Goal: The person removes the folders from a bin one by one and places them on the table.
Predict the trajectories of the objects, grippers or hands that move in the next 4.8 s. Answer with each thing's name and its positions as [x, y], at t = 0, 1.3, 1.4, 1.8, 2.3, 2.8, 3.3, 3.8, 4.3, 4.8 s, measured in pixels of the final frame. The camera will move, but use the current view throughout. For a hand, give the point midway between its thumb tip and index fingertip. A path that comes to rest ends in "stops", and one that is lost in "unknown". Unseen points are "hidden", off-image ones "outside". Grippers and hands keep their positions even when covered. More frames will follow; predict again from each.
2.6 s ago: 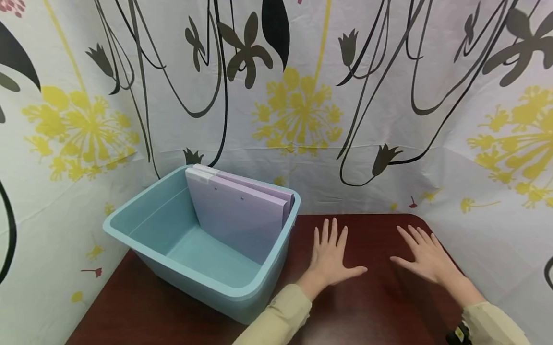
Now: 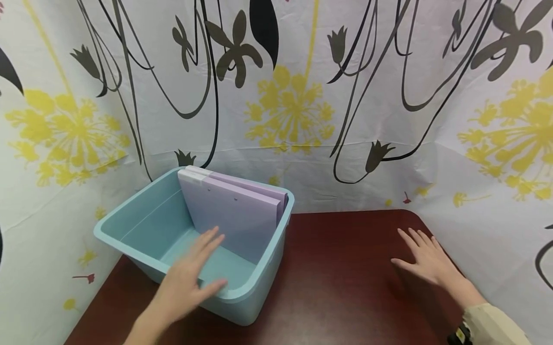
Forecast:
left hand: [230, 256] [113, 225] [111, 226] stops
right hand: [401, 244] [395, 245] [393, 244] [382, 238] [366, 225] [341, 211] [312, 198] [288, 193] [267, 197] [256, 200]

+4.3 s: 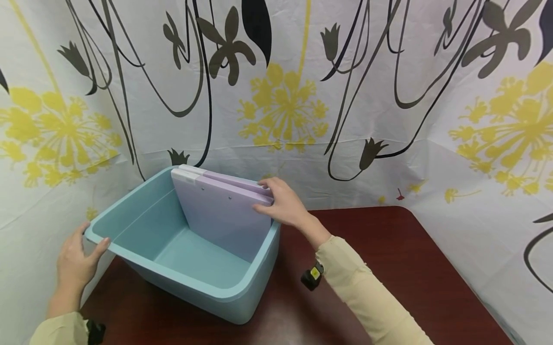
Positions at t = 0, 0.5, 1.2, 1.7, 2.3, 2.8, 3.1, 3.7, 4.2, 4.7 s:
lavender folder: [222, 215] [222, 215] [219, 215] [216, 201] [232, 157] [264, 134] [295, 133] [338, 148] [358, 173] [352, 193]
right hand: [261, 195] [251, 198] [250, 198] [259, 187] [295, 177] [335, 170] [361, 172] [404, 188] [423, 208] [412, 222]

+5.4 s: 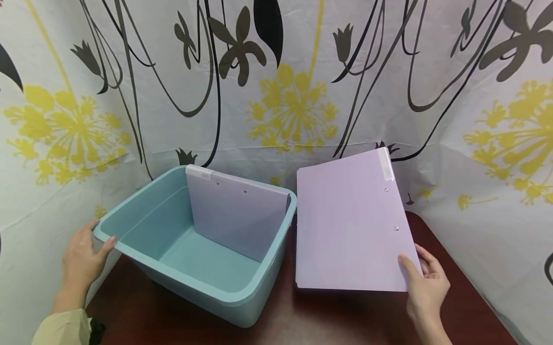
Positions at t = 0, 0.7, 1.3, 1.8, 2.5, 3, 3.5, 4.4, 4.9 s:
lavender folder: [353, 224] [345, 238] [337, 243] [332, 245] [330, 251] [328, 255] [330, 258] stops
right hand: [412, 249] [401, 260] [392, 261] [386, 262] [379, 263] [378, 267] [379, 272] [379, 277] [383, 273]

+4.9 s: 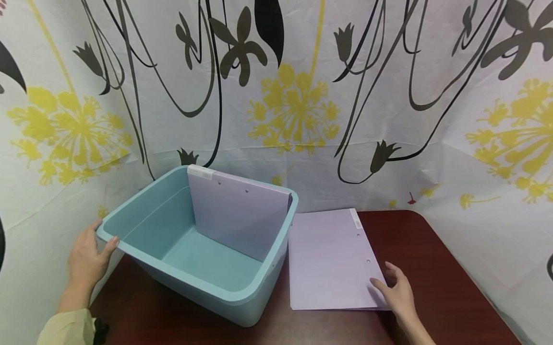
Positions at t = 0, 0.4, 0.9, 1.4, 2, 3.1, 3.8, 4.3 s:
right hand: [385, 272] [383, 259] [375, 238] [359, 224] [340, 211] [297, 180] [277, 177] [268, 183]

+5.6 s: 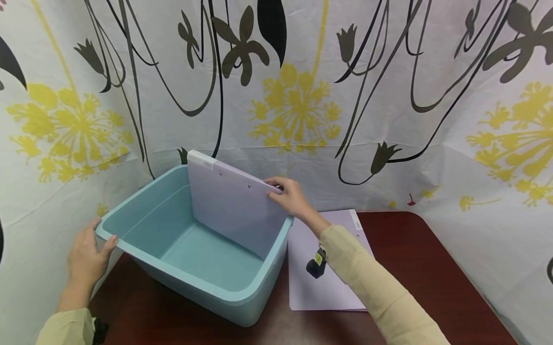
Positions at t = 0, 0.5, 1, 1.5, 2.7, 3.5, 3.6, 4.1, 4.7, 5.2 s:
lavender folder: [238, 206] [234, 195] [235, 174] [243, 159] [318, 139] [368, 148] [373, 151] [389, 165] [399, 189] [402, 212]
right hand: [270, 187] [275, 180] [287, 170] [304, 167] [391, 164] [441, 180] [446, 182] [462, 195] [468, 213] [469, 231]

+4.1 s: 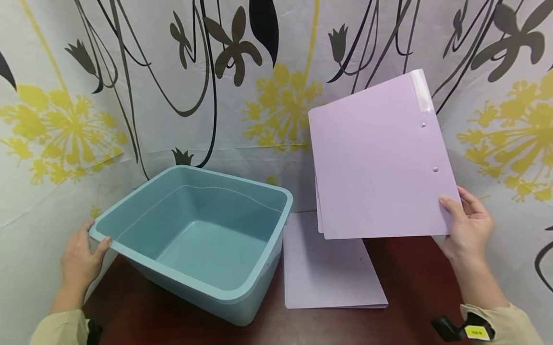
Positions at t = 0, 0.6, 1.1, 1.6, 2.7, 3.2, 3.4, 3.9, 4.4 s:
lavender folder: [380, 163] [391, 187] [394, 210] [398, 222] [406, 246] [400, 252] [400, 253] [402, 256] [403, 257]
right hand: [452, 191] [458, 210] [459, 227] [463, 238] [470, 256] [463, 259] [463, 261] [461, 266] [463, 270]

